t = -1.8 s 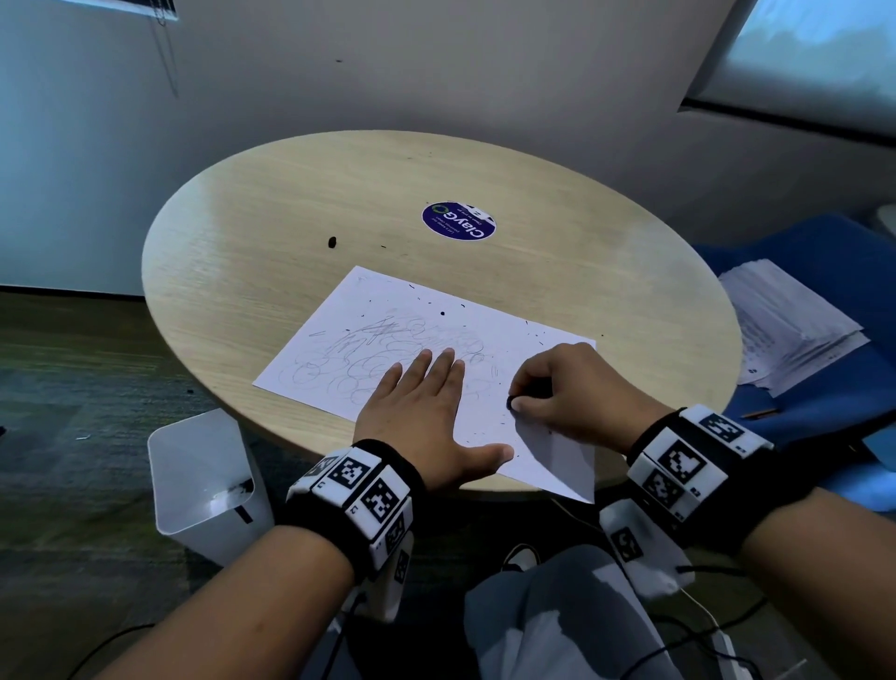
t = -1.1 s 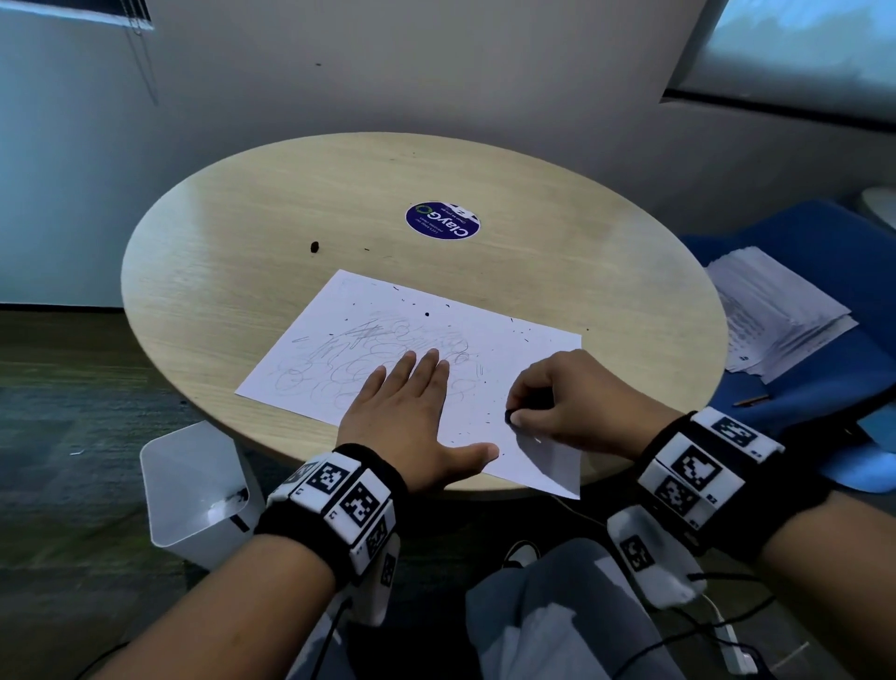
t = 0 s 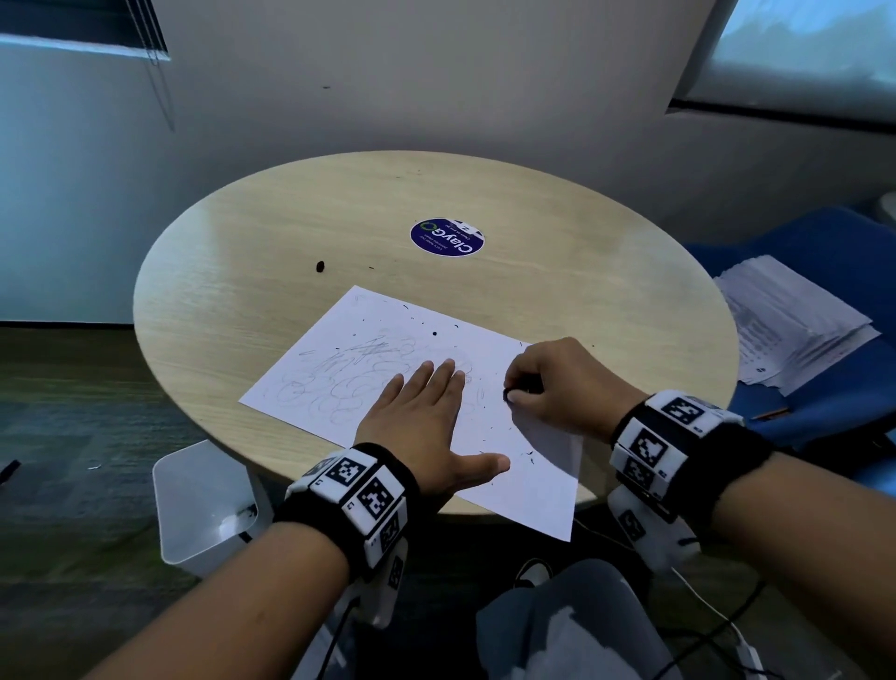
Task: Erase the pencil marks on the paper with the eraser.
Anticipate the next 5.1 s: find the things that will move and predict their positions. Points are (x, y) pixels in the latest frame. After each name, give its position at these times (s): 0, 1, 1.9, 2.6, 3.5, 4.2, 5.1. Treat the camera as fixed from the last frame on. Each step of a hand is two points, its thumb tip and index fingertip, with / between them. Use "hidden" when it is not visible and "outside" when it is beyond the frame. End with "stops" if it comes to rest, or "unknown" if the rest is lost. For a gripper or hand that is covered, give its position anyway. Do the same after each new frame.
small black eraser: (507, 395) (490, 395) (473, 413) (475, 401) (472, 401) (494, 426) (501, 404)
left hand: (504, 453)/(460, 361) (505, 454)/(460, 359) (503, 454)/(461, 358) (504, 454)/(460, 359) (505, 455)/(459, 359) (505, 455)/(459, 360) (463, 461)/(418, 359)
right hand: (518, 396)/(509, 402) (499, 393)/(494, 400) (486, 413)/(480, 419) (484, 399)/(479, 404) (482, 390)/(476, 393) (504, 424)/(498, 428) (513, 400)/(507, 407)

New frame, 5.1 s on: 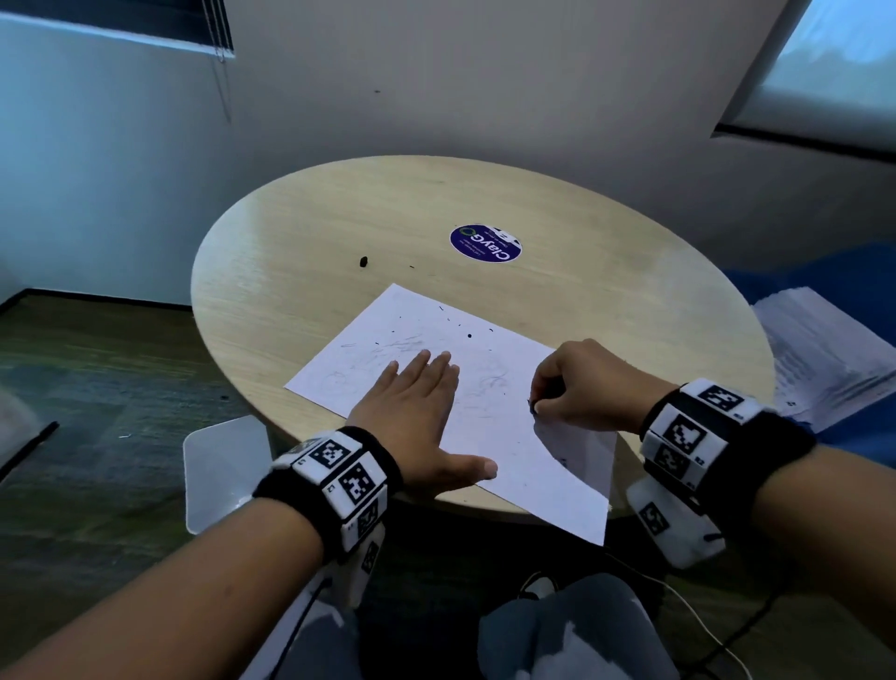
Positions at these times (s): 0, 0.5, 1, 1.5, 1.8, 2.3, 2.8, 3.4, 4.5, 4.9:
small black eraser: (533, 408) (508, 397) (488, 428) (501, 406) (487, 429) (503, 393) (471, 428) (496, 402) (491, 400) (488, 406)
right hand: (546, 405)/(539, 411) (520, 397)/(512, 406) (501, 428)/(495, 433) (512, 403)/(506, 410) (501, 419)/(497, 422) (513, 390)/(506, 395) (488, 424)/(483, 428) (500, 407)/(495, 413) stops

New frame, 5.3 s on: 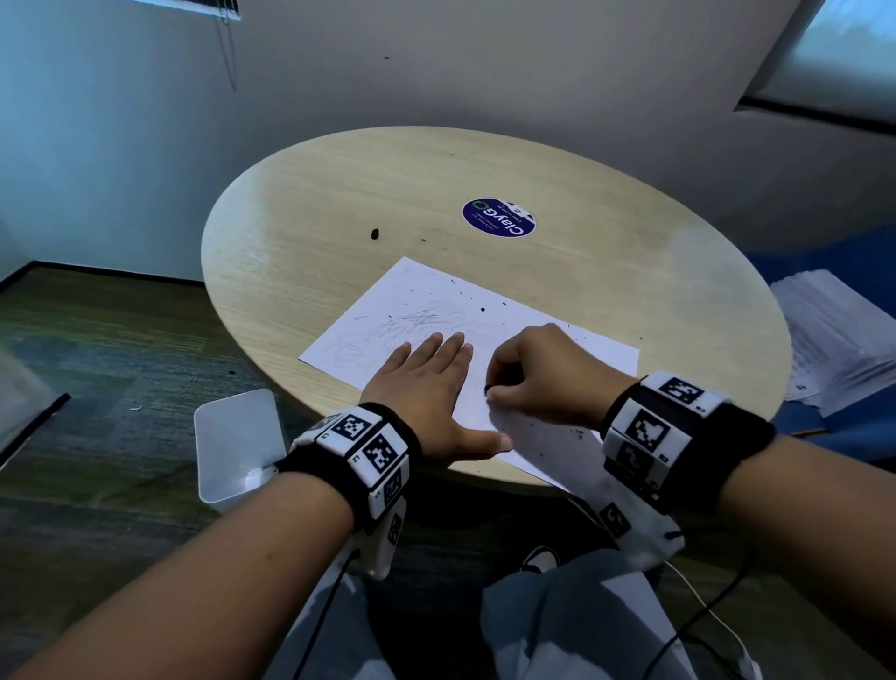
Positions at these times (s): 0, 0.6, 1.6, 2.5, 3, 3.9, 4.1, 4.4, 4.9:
small black eraser: (489, 393) (510, 370) (491, 384) (495, 415) (493, 419) (500, 402) (500, 402) (510, 396) (468, 413)
white sheet of paper with pencil scribbles: (470, 370) (470, 370) (470, 370) (466, 367) (480, 370) (487, 366) (496, 367) stops
left hand: (506, 437)/(470, 334) (509, 436)/(470, 335) (506, 434)/(470, 334) (501, 437)/(464, 337) (494, 434)/(451, 345) (486, 434)/(453, 348) (471, 423)/(448, 345) stops
right hand: (501, 392)/(495, 400) (520, 365)/(514, 374) (504, 379)/(498, 387) (508, 413)/(498, 420) (501, 418)/(493, 420) (506, 401)/(497, 404) (508, 399)/(499, 404) (519, 392)/(510, 396) (481, 409)/(473, 412)

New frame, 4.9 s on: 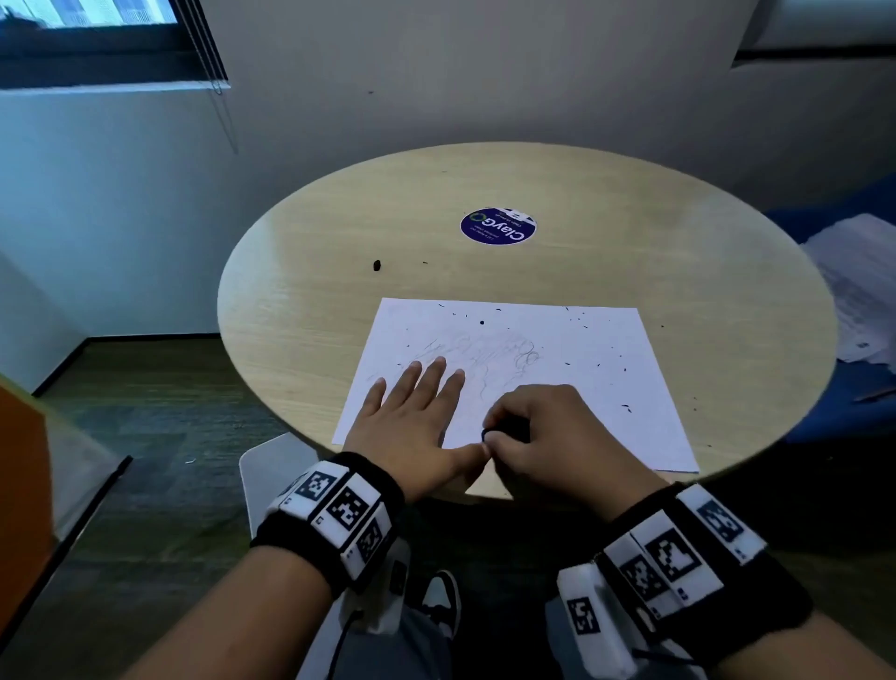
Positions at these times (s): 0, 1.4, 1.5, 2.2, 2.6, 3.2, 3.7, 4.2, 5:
small black eraser: (486, 435) (482, 429) (508, 406) (509, 409) (502, 412) (514, 397) (475, 434) (518, 408) (532, 402)
left hand: (489, 443)/(461, 365) (484, 442)/(459, 365) (488, 443)/(459, 365) (486, 442)/(460, 364) (487, 441)/(460, 364) (486, 440)/(459, 363) (485, 440)/(459, 363) (485, 441)/(459, 363) (527, 441)/(492, 355)
right hand: (498, 428)/(491, 432) (499, 419)/(491, 425) (514, 402)/(504, 410) (511, 410)/(502, 415) (499, 418)/(492, 423) (513, 399)/(504, 406) (485, 432)/(479, 437) (524, 404)/(517, 409) (530, 410)/(521, 412)

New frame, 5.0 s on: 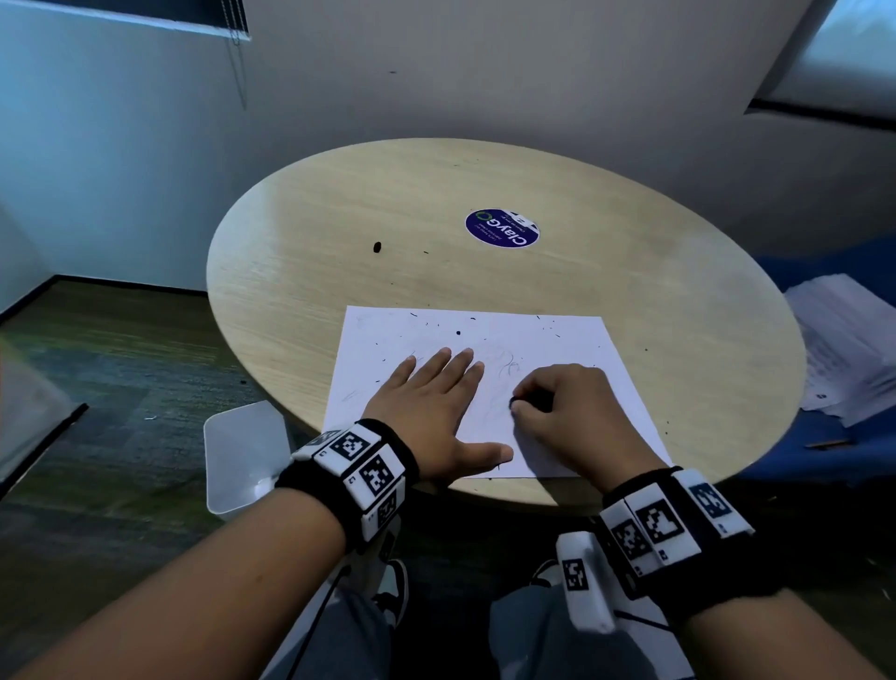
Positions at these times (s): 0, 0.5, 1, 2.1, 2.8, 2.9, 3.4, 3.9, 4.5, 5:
small black eraser: (514, 404) (494, 412) (510, 392) (520, 386) (527, 387) (529, 378) (494, 399) (494, 393) (502, 401) (515, 385)
right hand: (511, 412)/(502, 413) (503, 409)/(493, 411) (511, 398)/(502, 402) (530, 384)/(521, 392) (538, 386)/(532, 391) (540, 376)/(533, 382) (504, 402)/(500, 406) (507, 390)/(503, 394) (512, 399)/(508, 402) (525, 378)/(521, 381)

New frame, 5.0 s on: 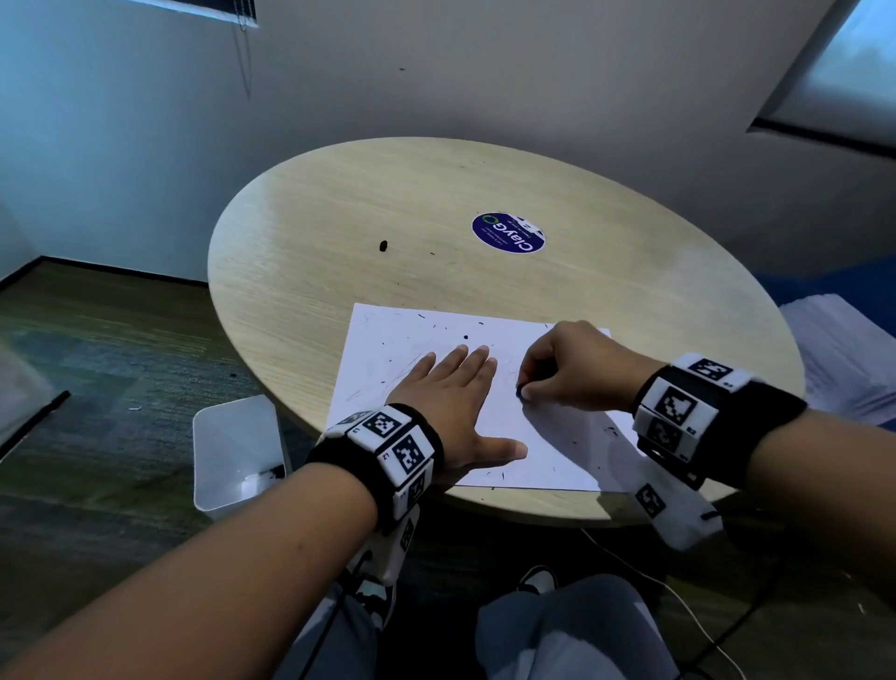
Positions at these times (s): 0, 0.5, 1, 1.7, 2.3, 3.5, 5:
small black eraser: (521, 393) (530, 362) (515, 381) (513, 378) (515, 367) (520, 353) (500, 353)
left hand: (523, 443)/(494, 351) (522, 442)/(493, 351) (523, 443)/(494, 351) (522, 442)/(493, 351) (523, 443)/(488, 349) (522, 443)/(488, 347) (520, 443)/(478, 342)
right hand: (532, 386)/(528, 389) (541, 360)/(534, 366) (525, 384)/(520, 388) (520, 376)/(517, 380) (521, 364)/(516, 368) (529, 351)/(522, 354) (509, 349)/(504, 354)

